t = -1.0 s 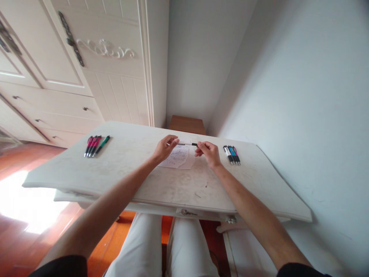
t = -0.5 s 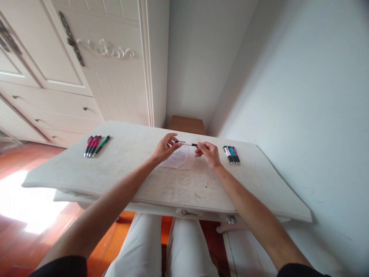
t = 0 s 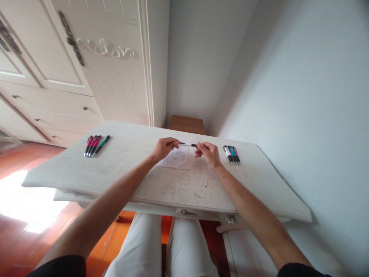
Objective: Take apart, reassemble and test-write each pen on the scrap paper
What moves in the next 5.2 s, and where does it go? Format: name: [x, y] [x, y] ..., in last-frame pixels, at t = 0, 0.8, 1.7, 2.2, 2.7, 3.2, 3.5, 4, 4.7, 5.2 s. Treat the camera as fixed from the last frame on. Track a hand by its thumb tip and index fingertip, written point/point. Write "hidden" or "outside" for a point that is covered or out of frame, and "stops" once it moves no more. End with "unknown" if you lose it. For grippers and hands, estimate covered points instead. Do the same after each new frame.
right hand: [198, 143]/[197, 150] [195, 145]/[195, 144] [206, 138]/[204, 140] [202, 148]/[198, 144] [201, 146]/[200, 146] [196, 148]/[196, 147] [196, 149]/[195, 148] [195, 149]/[195, 148] [197, 146]/[197, 148] [199, 143]/[198, 146]

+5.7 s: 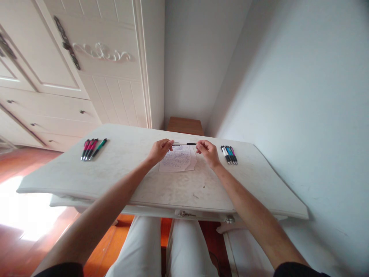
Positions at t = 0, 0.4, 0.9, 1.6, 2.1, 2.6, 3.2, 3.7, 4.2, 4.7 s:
left hand: [173, 141]/[171, 150] [175, 142]/[174, 140] [177, 146]/[175, 138] [176, 143]/[174, 138] [177, 145]/[174, 142] [176, 144]/[175, 151] [177, 146]/[176, 145] [178, 148]/[175, 148] [177, 142]/[174, 152] [178, 149]/[178, 146]

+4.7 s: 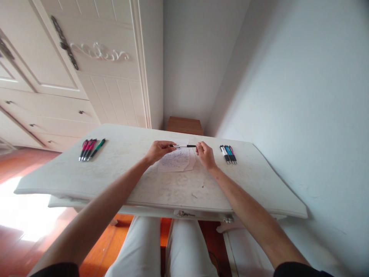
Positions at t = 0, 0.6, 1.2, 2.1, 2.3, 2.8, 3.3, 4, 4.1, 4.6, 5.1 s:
white pen with black grip: [183, 146] [182, 147] [179, 145] [182, 159] [184, 157] [189, 151] stops
right hand: [197, 143]/[198, 151] [196, 143]/[197, 152] [188, 150]/[188, 153] [182, 160]/[180, 140] [185, 156]/[184, 139] [190, 149]/[192, 136] [188, 152]/[191, 138] stops

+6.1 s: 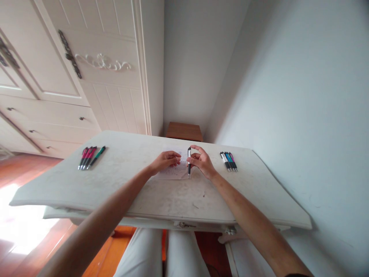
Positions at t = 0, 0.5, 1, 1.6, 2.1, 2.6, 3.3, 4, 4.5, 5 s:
white pen with black grip: [189, 161] [190, 159] [191, 160] [190, 160] [193, 158] [192, 159] [193, 157] [194, 156] [193, 156] [202, 157]
right hand: [188, 158]/[191, 147] [189, 157]/[192, 146] [189, 158]/[192, 146] [190, 159]/[193, 147] [193, 155]/[196, 145] [192, 155]/[197, 145] [194, 153]/[200, 144] [195, 153]/[199, 143] [194, 154]/[197, 142] [203, 147]/[200, 147]

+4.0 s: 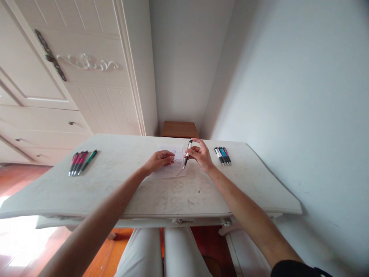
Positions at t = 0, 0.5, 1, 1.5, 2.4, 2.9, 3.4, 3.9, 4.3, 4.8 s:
white pen with black grip: [187, 154] [187, 154] [195, 155] [199, 156] stops
right hand: [188, 151]/[192, 141] [187, 152]/[190, 140] [196, 144]/[193, 145] [203, 142]/[204, 150] [209, 143]/[209, 149] [206, 143]/[207, 149] [206, 139]/[205, 149] stops

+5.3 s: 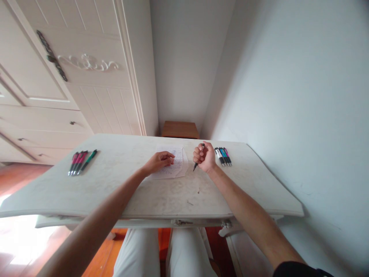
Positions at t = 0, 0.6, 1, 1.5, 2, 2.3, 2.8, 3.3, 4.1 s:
white pen with black grip: [199, 157] [197, 157] [199, 156] [198, 160] [199, 159] [198, 158] [199, 157] [196, 156] [203, 148]
right hand: [202, 141]/[204, 150] [200, 140]/[201, 151] [203, 138]/[203, 150] [204, 139]/[203, 154] [201, 143]/[203, 151] [201, 142]/[202, 151] [204, 139]/[202, 148] [203, 139]/[198, 145] [203, 138]/[201, 141]

